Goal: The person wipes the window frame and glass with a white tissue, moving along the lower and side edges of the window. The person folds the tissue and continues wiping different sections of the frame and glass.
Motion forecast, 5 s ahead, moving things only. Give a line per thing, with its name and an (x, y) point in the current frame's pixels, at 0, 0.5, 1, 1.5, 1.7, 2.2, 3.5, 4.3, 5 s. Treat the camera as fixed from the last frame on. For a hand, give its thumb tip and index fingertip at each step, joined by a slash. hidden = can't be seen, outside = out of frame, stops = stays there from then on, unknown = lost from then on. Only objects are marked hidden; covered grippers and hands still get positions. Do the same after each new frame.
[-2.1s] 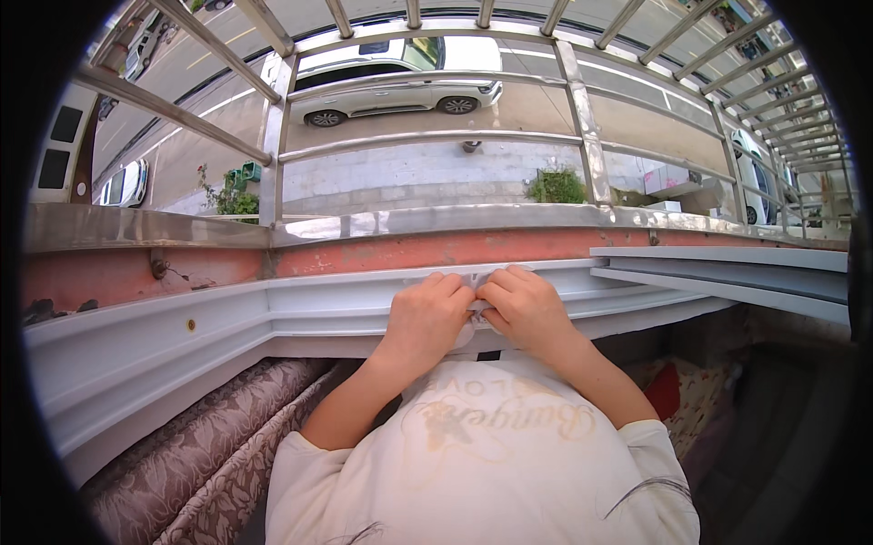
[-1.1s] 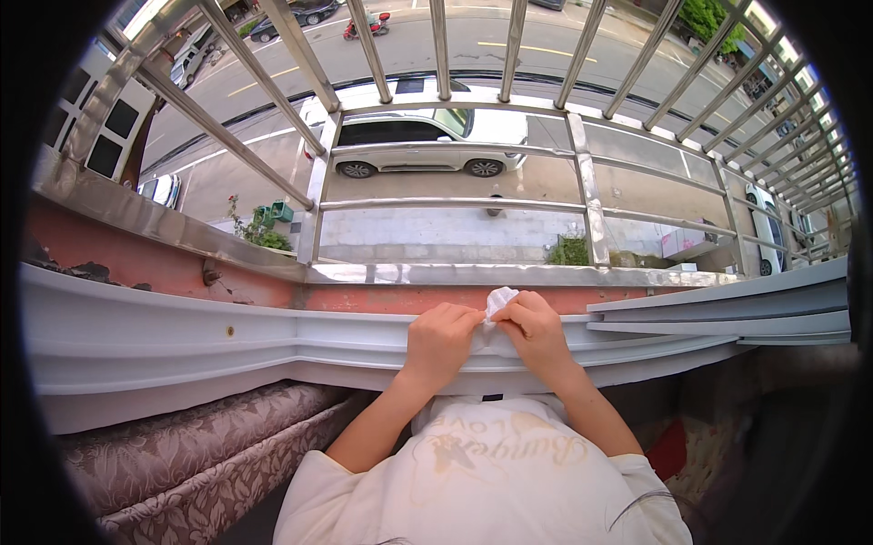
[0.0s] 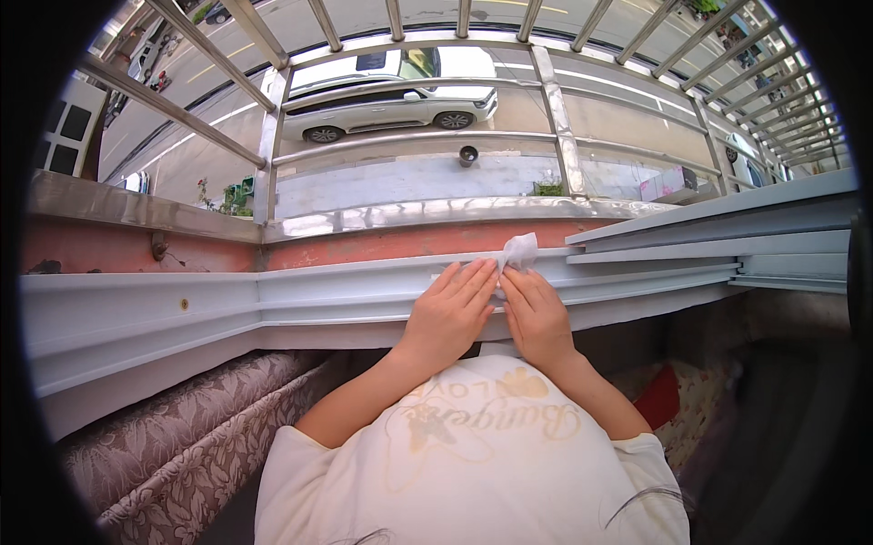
white tissue: (514, 253) (410, 270) (560, 274) (474, 282) (511, 278) (691, 269) (709, 248) (727, 250) (702, 249)
left hand: (486, 306)/(492, 272) (393, 306)/(392, 290) (533, 303)/(545, 281) (468, 321)/(467, 304) (501, 313)/(502, 297) (601, 323)/(624, 306) (580, 283)/(595, 277) (589, 287)/(603, 281) (571, 300)/(586, 299)
right hand: (502, 307)/(500, 275) (439, 326)/(418, 295) (569, 313)/(562, 290) (482, 320)/(477, 303) (508, 316)/(508, 303) (686, 273)/(690, 278) (702, 251)/(710, 248) (719, 250)/(725, 249) (691, 255)/(701, 245)

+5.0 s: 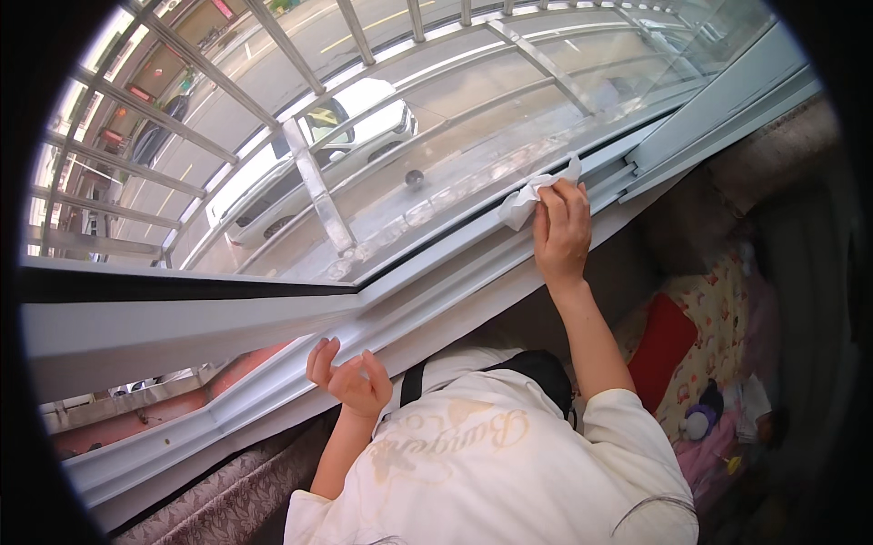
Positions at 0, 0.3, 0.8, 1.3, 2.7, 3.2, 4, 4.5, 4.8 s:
white tissue: (537, 193) (404, 270) (392, 304) (356, 370) hidden hidden (352, 263) (387, 279) (393, 281)
left hand: (365, 353)/(354, 355) (342, 341)/(306, 345) (345, 360)/(329, 340) (329, 391)/(348, 342) unknown
right hand: (529, 210)/(531, 192) (421, 284)/(409, 274) (394, 313)/(377, 306) (357, 365)/(336, 356) unknown

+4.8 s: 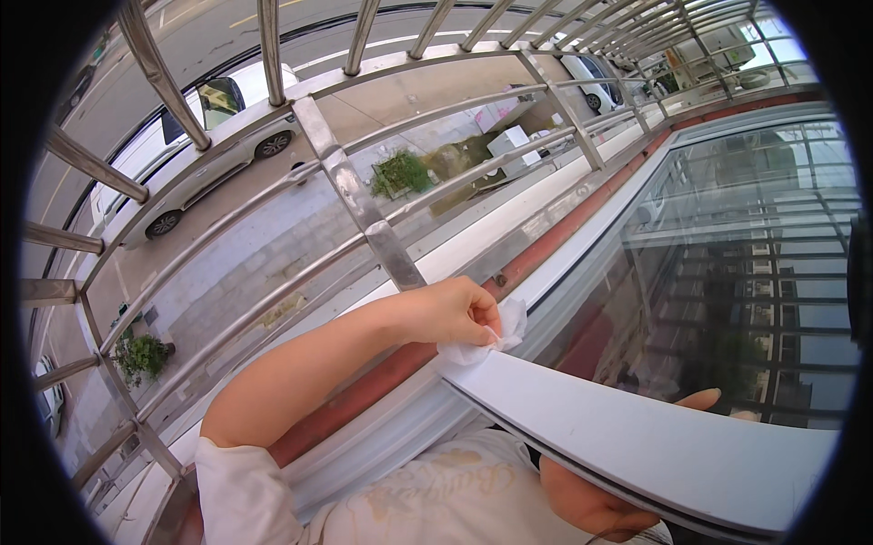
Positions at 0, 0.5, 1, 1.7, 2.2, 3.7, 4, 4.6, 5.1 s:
white tissue: (491, 337) (499, 339) (490, 343) (590, 255) (536, 296) (592, 244) (628, 206) (562, 265) (504, 324)
left hand: (487, 343)/(489, 342) (508, 335)/(501, 329) (484, 349)/(483, 346) (577, 258)/(577, 255) (516, 332)/(527, 320) (565, 266)/(577, 257) (613, 222)/(622, 212) (531, 297)/(559, 279) (479, 348)/(498, 338)
right hand: (658, 518)/(740, 468) (673, 513)/(753, 472) (705, 497)/(774, 463) (703, 486)/(768, 460) (703, 477)/(762, 458) (676, 450)/(729, 443) (674, 442)/(724, 434) (634, 490)/(679, 502) (633, 459)/(686, 502)

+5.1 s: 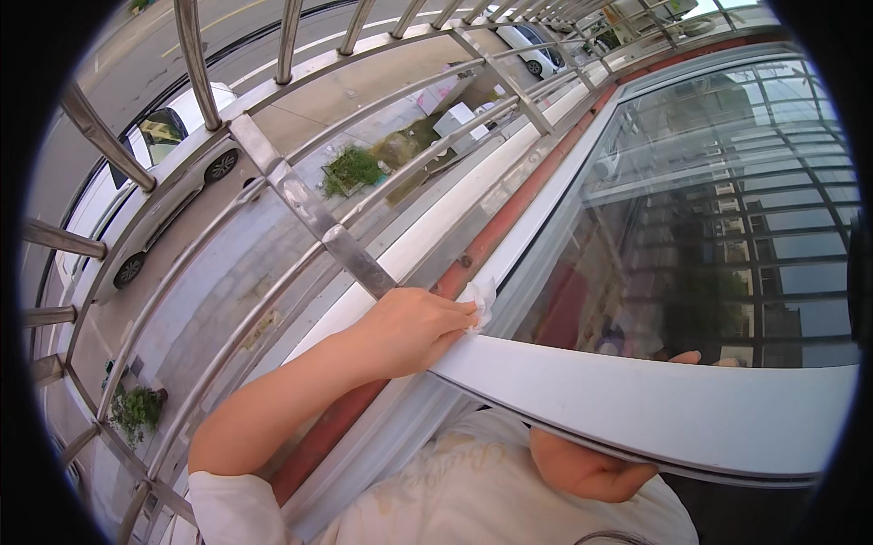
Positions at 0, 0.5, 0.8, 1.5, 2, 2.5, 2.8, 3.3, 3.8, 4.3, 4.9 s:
white tissue: (476, 304) (457, 292) (466, 332) (538, 409) (655, 399) (618, 421) (523, 384) (461, 365) (507, 286) (554, 223) (538, 226)
left hand: (456, 333)/(472, 319) (437, 269)/(460, 267) (442, 301)/(475, 318) (534, 423)/(549, 361) (632, 426)/(675, 341) (586, 461)/(631, 376) (508, 413)/(540, 353) (455, 368)/(477, 326) (490, 296)/(516, 267) (540, 229)/(548, 205) (523, 242)/(530, 237)
right hand: (629, 419)/(690, 453) (618, 414)/(666, 465) (628, 425)/(659, 468) (597, 432)/(653, 470) (620, 456)/(702, 465) (626, 449)/(714, 456) (639, 454)/(729, 441) (618, 448)/(704, 452) (621, 471)/(686, 447) (642, 465)/(705, 440) (638, 451)/(697, 443)

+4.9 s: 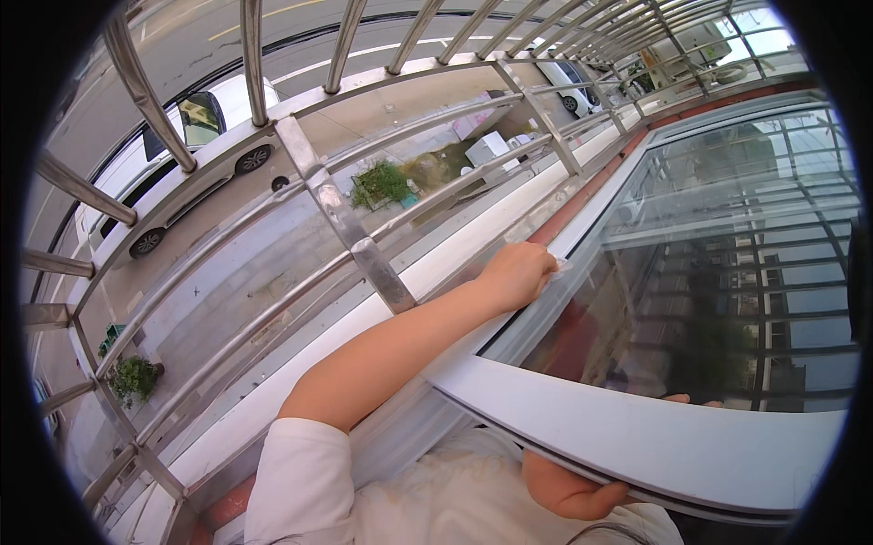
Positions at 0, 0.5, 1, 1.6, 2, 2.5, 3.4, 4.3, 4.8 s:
white tissue: (558, 264) (462, 319) (389, 434) (441, 430) (422, 435) (381, 429) (330, 456) (298, 485) (356, 438)
left hand: (541, 278)/(549, 274) (459, 321)/(466, 315) (377, 454)/(369, 428) (431, 439)/(427, 436) (426, 461)/(424, 460) (408, 437)/(387, 426) (369, 464)/(338, 460) (328, 488)/(301, 488) (383, 450)/(364, 440)
right hand: (626, 479)/(683, 477) (597, 454)/(721, 402) (549, 422)/(562, 420) (454, 417)/(453, 417) (430, 425)/(438, 417) (409, 425)/(393, 425) (379, 451)/(343, 453) (348, 476)/(313, 481) (407, 436)/(374, 439)

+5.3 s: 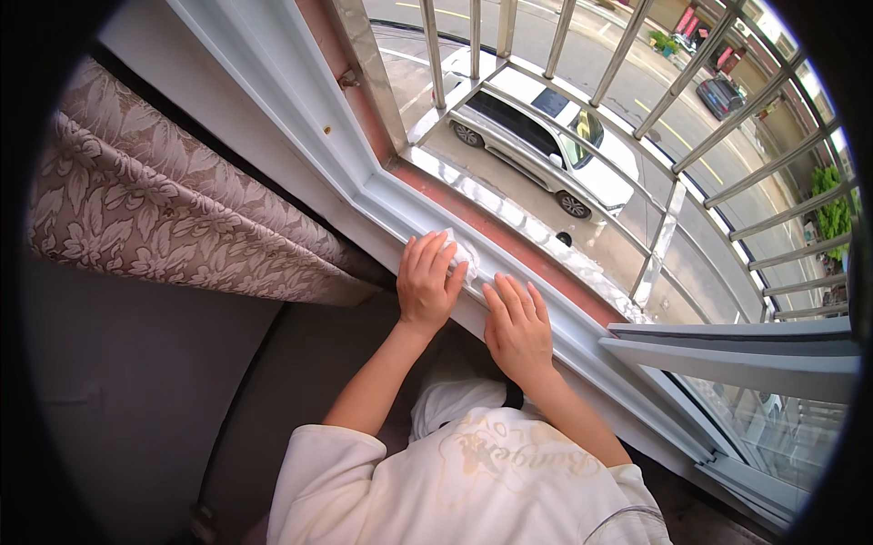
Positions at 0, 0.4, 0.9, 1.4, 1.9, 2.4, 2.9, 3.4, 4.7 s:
white tissue: (458, 256) (497, 283) (376, 196) (462, 256) (395, 179) (456, 218) (405, 185) (511, 260) hidden
left hand: (461, 263)/(454, 245) (497, 290)/(494, 280) (383, 203)/(373, 189) (461, 272)/(459, 258) (401, 195)/(396, 180) (462, 240)/(457, 221) (409, 198)/(406, 184) (509, 275)/(514, 264) (545, 325)/(548, 317)
right hand: (492, 318)/(487, 286) (504, 334)/(498, 316) (500, 335)/(494, 320) (496, 336)/(491, 319) (499, 338)/(494, 327) unknown

